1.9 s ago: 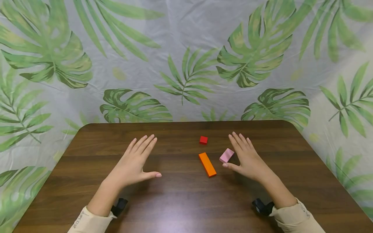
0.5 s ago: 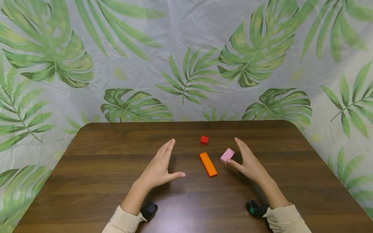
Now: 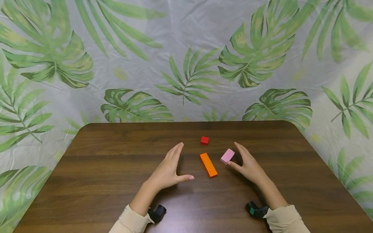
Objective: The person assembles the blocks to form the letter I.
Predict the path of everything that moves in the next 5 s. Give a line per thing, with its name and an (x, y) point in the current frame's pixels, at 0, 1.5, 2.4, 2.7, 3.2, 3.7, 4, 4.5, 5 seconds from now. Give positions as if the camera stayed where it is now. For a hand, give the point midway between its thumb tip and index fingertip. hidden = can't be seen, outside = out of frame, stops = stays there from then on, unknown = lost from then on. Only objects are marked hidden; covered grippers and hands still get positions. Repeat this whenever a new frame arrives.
long orange block: (209, 164) (209, 164) (209, 164) (209, 165) (208, 164) (208, 162) (207, 163) (205, 165) (199, 166)
left hand: (191, 159) (207, 164) (210, 163) (210, 164) (210, 163) (209, 161) (208, 162) (206, 164) (201, 164)

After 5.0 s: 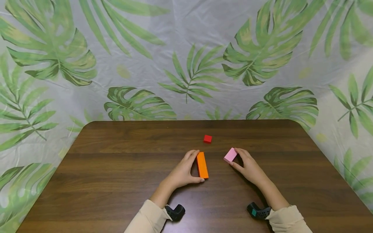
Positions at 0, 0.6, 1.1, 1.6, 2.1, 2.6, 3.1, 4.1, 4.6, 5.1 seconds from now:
long orange block: (202, 165) (196, 165) stops
pink rectangular block: (231, 155) (231, 155) (231, 155) (231, 155) (231, 155) (231, 155) (228, 155) (212, 168) (206, 175) (201, 183)
left hand: (204, 163) (197, 163) stops
right hand: (234, 155) (234, 155) (234, 155) (234, 155) (235, 155) (235, 155) (232, 155) (216, 167) (210, 174) (205, 182)

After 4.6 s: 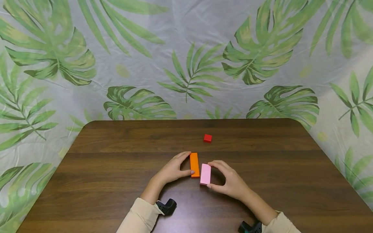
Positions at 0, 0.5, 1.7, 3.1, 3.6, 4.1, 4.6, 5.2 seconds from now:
pink rectangular block: (206, 174) (201, 183) (198, 190) (197, 187) stops
right hand: (210, 174) (205, 181) (202, 191) stops

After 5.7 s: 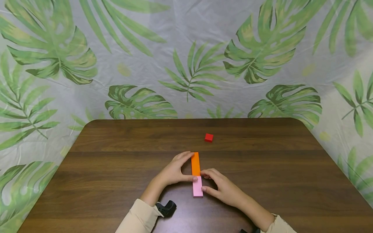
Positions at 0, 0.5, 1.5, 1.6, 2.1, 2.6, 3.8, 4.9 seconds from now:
small red block: (209, 137) (209, 137) (209, 137) (209, 137) (209, 137) (209, 137) (208, 138) (201, 141)

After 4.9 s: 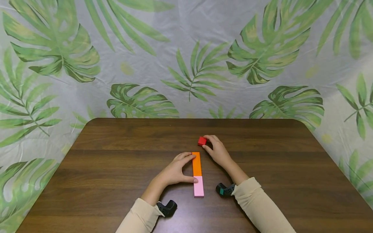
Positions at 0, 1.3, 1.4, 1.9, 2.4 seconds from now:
small red block: (202, 141) (196, 144) stops

